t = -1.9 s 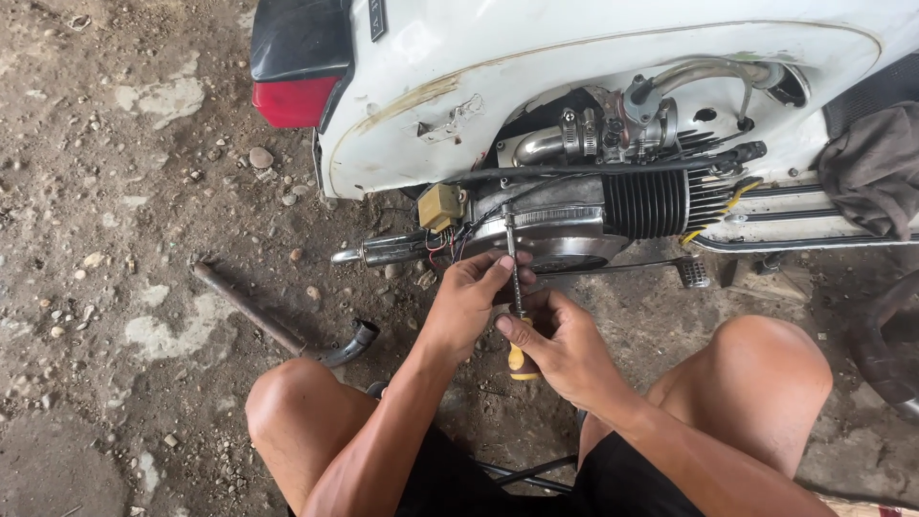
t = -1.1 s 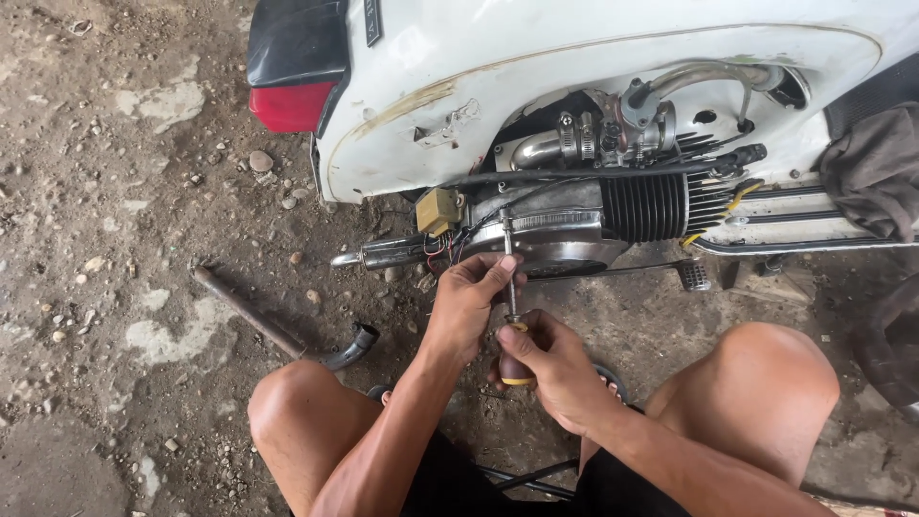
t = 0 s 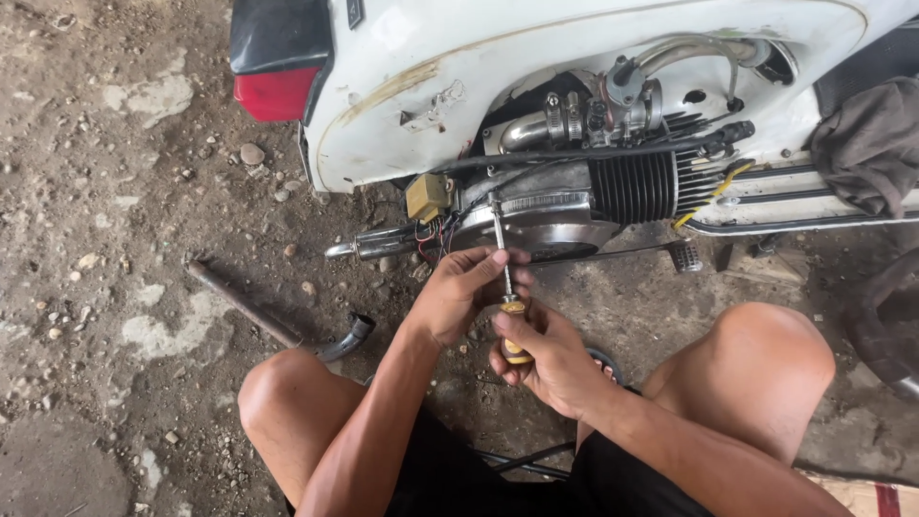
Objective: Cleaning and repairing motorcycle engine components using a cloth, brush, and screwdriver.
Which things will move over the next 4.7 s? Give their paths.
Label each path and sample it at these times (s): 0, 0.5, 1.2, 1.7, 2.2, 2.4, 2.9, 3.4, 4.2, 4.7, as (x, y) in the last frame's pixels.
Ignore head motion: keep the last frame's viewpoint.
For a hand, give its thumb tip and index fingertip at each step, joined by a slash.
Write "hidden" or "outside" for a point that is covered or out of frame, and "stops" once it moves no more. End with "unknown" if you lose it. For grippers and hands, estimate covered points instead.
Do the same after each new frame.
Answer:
left hand: (502, 257)/(526, 261) (502, 260)/(519, 262) (511, 255)/(520, 258) (514, 252)/(517, 254) (501, 248)/(513, 247) (503, 247)/(513, 246) (506, 246)/(522, 246) (503, 244)/(520, 245) (481, 271)/(499, 274) (485, 257)/(446, 234)
right hand: (526, 303)/(501, 319) (526, 300)/(511, 316) (510, 305)/(497, 326) (507, 308)/(507, 326) (520, 304)/(496, 326) (508, 315)/(503, 324) (511, 310)/(507, 317) (518, 306)/(516, 301) (490, 313)/(513, 294) (515, 309)/(510, 303)

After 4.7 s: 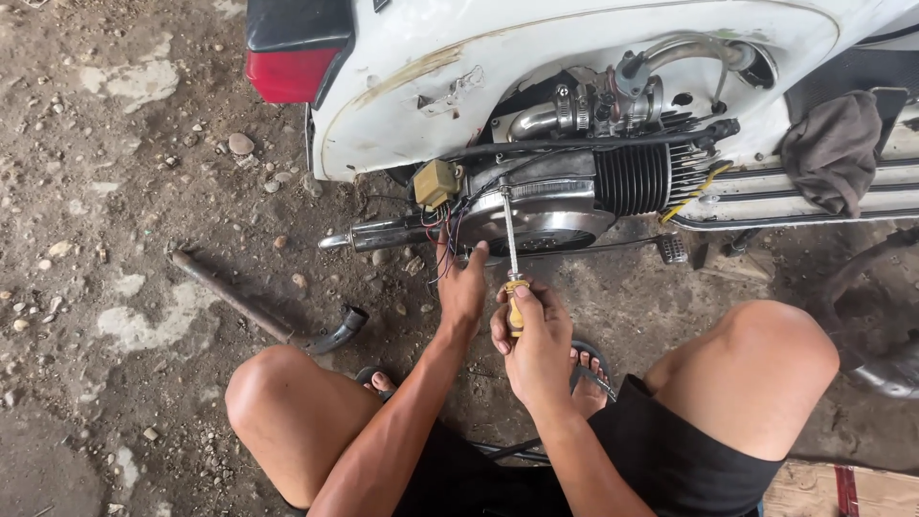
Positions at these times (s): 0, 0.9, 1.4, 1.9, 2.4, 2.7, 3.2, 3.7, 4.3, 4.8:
right hand: (521, 287)/(515, 282) (525, 282)/(500, 275) (537, 275)/(500, 279) (519, 281)/(514, 255) (496, 284)/(506, 266) (504, 282)/(506, 252) (542, 270)/(507, 255) (513, 279)/(512, 249) (532, 264)/(511, 269) (504, 273)/(509, 245)

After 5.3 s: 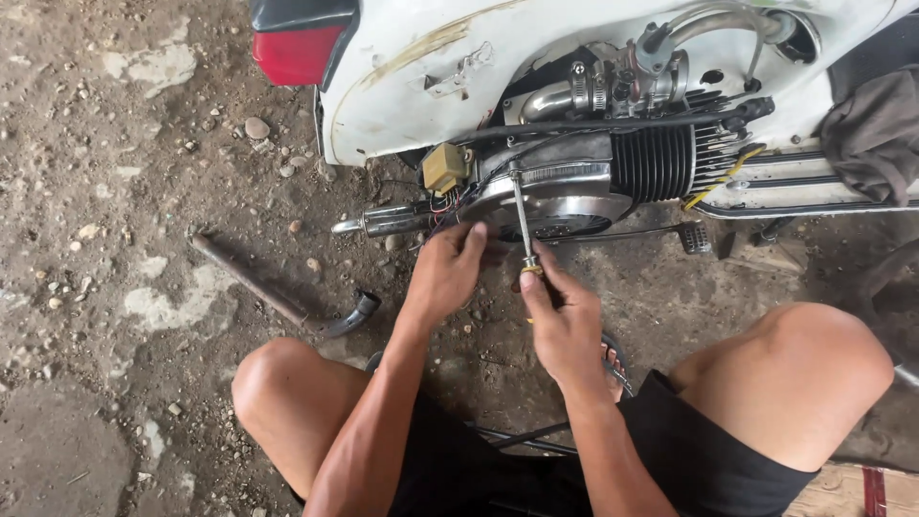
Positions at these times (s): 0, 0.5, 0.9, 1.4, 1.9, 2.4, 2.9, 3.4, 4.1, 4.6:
left hand: (484, 231)/(500, 243) (526, 210)/(526, 210) (517, 206)/(527, 213) (514, 210)/(522, 222) (522, 216)/(517, 222) (517, 204)/(535, 211) (520, 203)/(532, 211) (517, 205)/(516, 211) (517, 205)/(513, 206) (506, 198)/(491, 191)
right hand: (525, 280)/(527, 243) (540, 284)/(515, 289) (533, 284)/(514, 282) (521, 291)/(510, 290) (555, 280)/(503, 288) (538, 285)/(508, 289) (533, 283)/(515, 288) (520, 281)/(510, 284) (527, 282)/(504, 280) (511, 285)/(510, 273)

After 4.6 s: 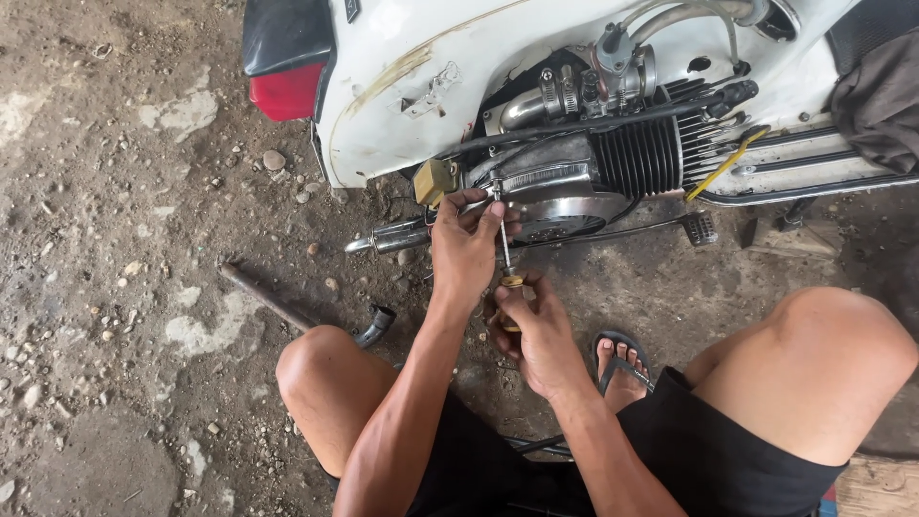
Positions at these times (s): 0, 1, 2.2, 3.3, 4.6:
right hand: (503, 290)/(506, 278) (491, 291)/(504, 275) (519, 288)/(502, 274) (499, 290)/(512, 262) (507, 294)/(510, 252)

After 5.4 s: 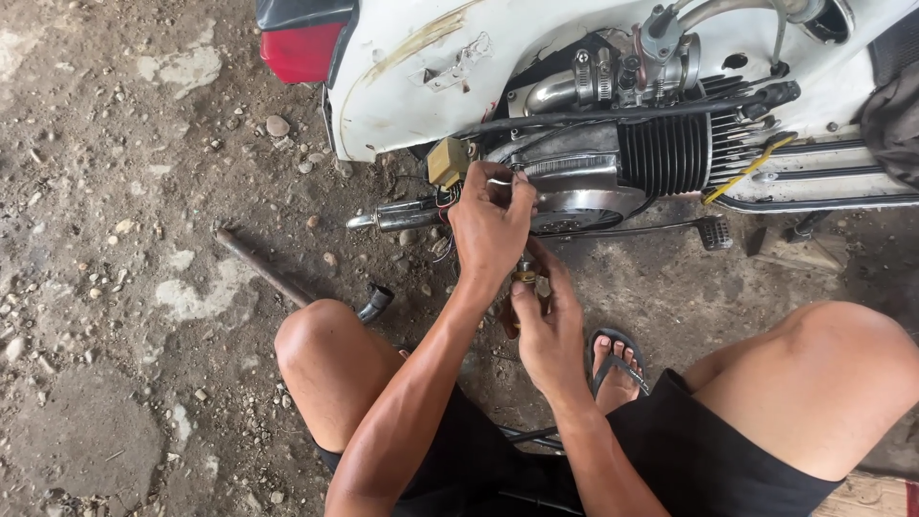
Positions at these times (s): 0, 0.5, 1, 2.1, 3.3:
right hand: (515, 285)/(525, 243) (534, 290)/(528, 248) (545, 291)/(531, 245) (543, 290)/(525, 250) (533, 281)/(524, 250)

